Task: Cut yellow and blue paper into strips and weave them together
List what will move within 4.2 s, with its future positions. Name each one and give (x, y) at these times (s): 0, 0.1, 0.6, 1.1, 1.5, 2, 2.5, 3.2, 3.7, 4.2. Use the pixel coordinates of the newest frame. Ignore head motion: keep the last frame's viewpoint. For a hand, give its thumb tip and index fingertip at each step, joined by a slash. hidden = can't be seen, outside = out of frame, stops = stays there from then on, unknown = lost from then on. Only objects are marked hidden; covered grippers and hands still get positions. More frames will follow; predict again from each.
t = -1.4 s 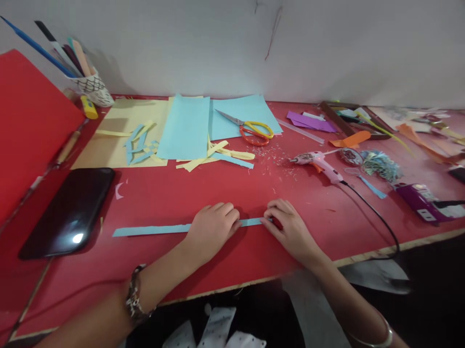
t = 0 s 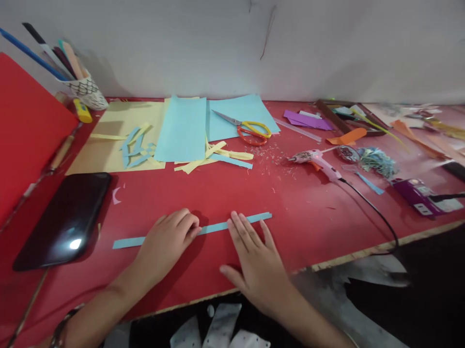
light blue paper strip: (203, 230) (204, 230) (205, 229) (190, 232) (179, 240) (176, 247) (181, 257) (204, 254) (204, 255) (193, 252)
left hand: (197, 224)/(192, 233) (197, 224)/(192, 233) (200, 228)/(191, 234) (182, 234)/(182, 235) (152, 239)/(161, 236) (90, 260)/(125, 240) (150, 256)/(155, 234) (205, 251)/(194, 283) (183, 266)/(172, 296) (177, 260)/(171, 286)
right hand: (223, 263)/(226, 222) (237, 256)/(236, 219) (258, 237)/(253, 210) (229, 242)/(226, 208) (185, 277)/(186, 232) (199, 248)/(191, 232) (211, 245)/(212, 255) (208, 248)/(212, 255) (252, 233)/(255, 242) (222, 241)/(212, 219)

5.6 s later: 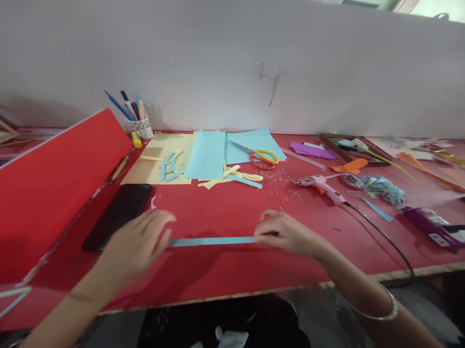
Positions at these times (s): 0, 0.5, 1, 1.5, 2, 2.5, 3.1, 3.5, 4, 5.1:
light blue paper strip: (225, 241) (226, 234) (230, 241) (227, 238) (229, 248) (228, 240) (206, 197) (225, 233) (234, 250) (234, 254)
left hand: (165, 234)/(171, 228) (223, 232)/(218, 250) (224, 240)/(213, 261) (219, 235)/(206, 258) (220, 244)/(212, 256) (177, 235)/(173, 251) (214, 199)/(227, 192) (233, 187)/(237, 201) (241, 206)/(239, 209) (240, 216)/(234, 212)
right hand: (253, 238)/(257, 248) (233, 232)/(232, 238) (258, 233)/(260, 241) (239, 231)/(241, 230) (234, 247)/(240, 256) (267, 232)/(280, 247) (243, 207)/(246, 223) (236, 185)/(238, 190) (236, 188)/(238, 188) (240, 188)/(233, 194)

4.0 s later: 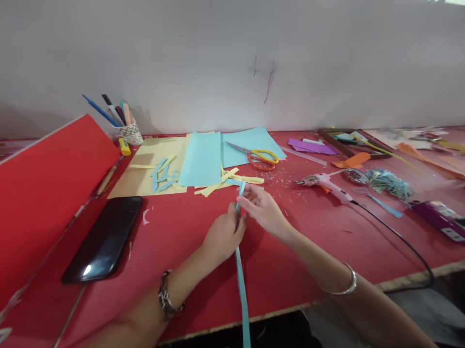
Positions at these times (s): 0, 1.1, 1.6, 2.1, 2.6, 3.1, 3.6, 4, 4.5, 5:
left hand: (244, 216)/(242, 219) (243, 226)/(236, 221) (247, 223)/(239, 226) (235, 204)/(226, 219) (234, 206)/(230, 220) (230, 201)/(225, 218) (237, 202)/(243, 220) (232, 201)/(235, 218) (237, 203)/(244, 222) (231, 200)/(227, 220)
right hand: (237, 197)/(238, 196) (241, 197)/(234, 203) (244, 195)/(250, 207) (234, 209)/(245, 218) (236, 205)/(244, 217) (231, 207)/(236, 221) (235, 201)/(240, 215) stops

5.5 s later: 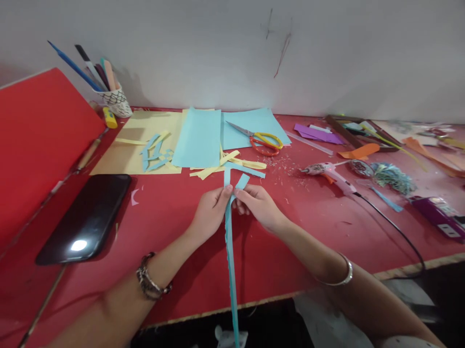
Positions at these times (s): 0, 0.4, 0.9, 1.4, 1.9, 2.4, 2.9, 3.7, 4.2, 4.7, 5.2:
light blue paper strip: (230, 251) (234, 248) (238, 246) (226, 239) (230, 234) (235, 229) (230, 221) (226, 214) (232, 211) (232, 209) (225, 198)
left hand: (236, 185)/(233, 208) (238, 188)/(240, 207) (227, 180)/(227, 203) (239, 190)/(240, 207) (235, 189)/(233, 208) (240, 192)/(241, 208) (226, 182)/(221, 202) (227, 182)/(225, 204) (234, 189)/(233, 211) (238, 190)/(239, 212) (229, 182)/(232, 206)
right hand: (233, 190)/(239, 206) (240, 182)/(245, 198) (237, 187)/(245, 206) (239, 182)/(246, 201) (231, 189)/(238, 205) (242, 179)/(246, 198) (234, 188)/(241, 206) (237, 190)/(243, 205) (236, 190)/(242, 206) (242, 183)/(246, 201) (236, 189)/(243, 208)

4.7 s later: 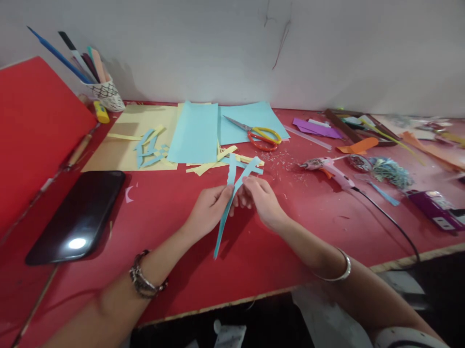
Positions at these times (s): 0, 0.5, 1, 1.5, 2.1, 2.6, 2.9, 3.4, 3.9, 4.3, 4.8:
light blue paper strip: (229, 205) (221, 194) (230, 184) (231, 177) (230, 171) (222, 161) (234, 162) (235, 157) (227, 156) (238, 155) (214, 151)
left hand: (235, 185)/(237, 208) (225, 178)/(229, 202) (231, 182)/(232, 207) (233, 184)/(233, 206) (235, 185)/(236, 205) (228, 178)/(230, 203) (233, 182)/(235, 205) (232, 183)/(233, 207) (231, 183)/(230, 207) (233, 186)/(234, 209) (215, 173)/(222, 195)
right hand: (239, 178)/(243, 197) (233, 184)/(241, 204) (233, 184)/(239, 202) (233, 181)/(239, 197) (238, 178)/(244, 195) (233, 183)/(241, 199) (239, 178)/(243, 195) (233, 184)/(240, 199) (232, 187)/(238, 201) (237, 180)/(242, 196) (236, 183)/(243, 200)

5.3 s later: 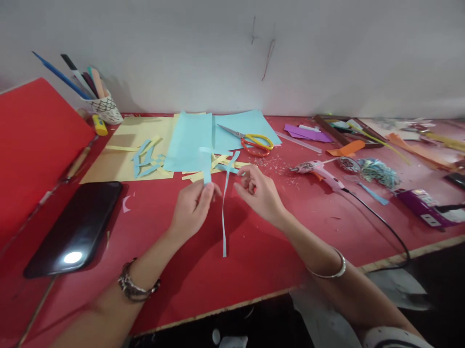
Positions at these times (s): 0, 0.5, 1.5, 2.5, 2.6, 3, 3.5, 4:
light blue paper strip: (206, 164) (247, 189) (245, 180) (221, 191) (220, 187) (223, 195) (226, 191) (226, 191)
left hand: (212, 184)/(220, 198) (231, 204)/(230, 218) (219, 188)/(218, 212) (222, 193)/(219, 195) (217, 187)/(217, 183) (216, 191)/(222, 171) (223, 191)/(225, 191) (220, 188)/(225, 193)
right hand: (237, 185)/(235, 181) (255, 172)/(248, 173) (259, 171)/(257, 176) (230, 198)/(237, 211) (231, 197)/(240, 209) (228, 201)/(233, 212) (230, 197)/(248, 208) (228, 197)/(248, 206)

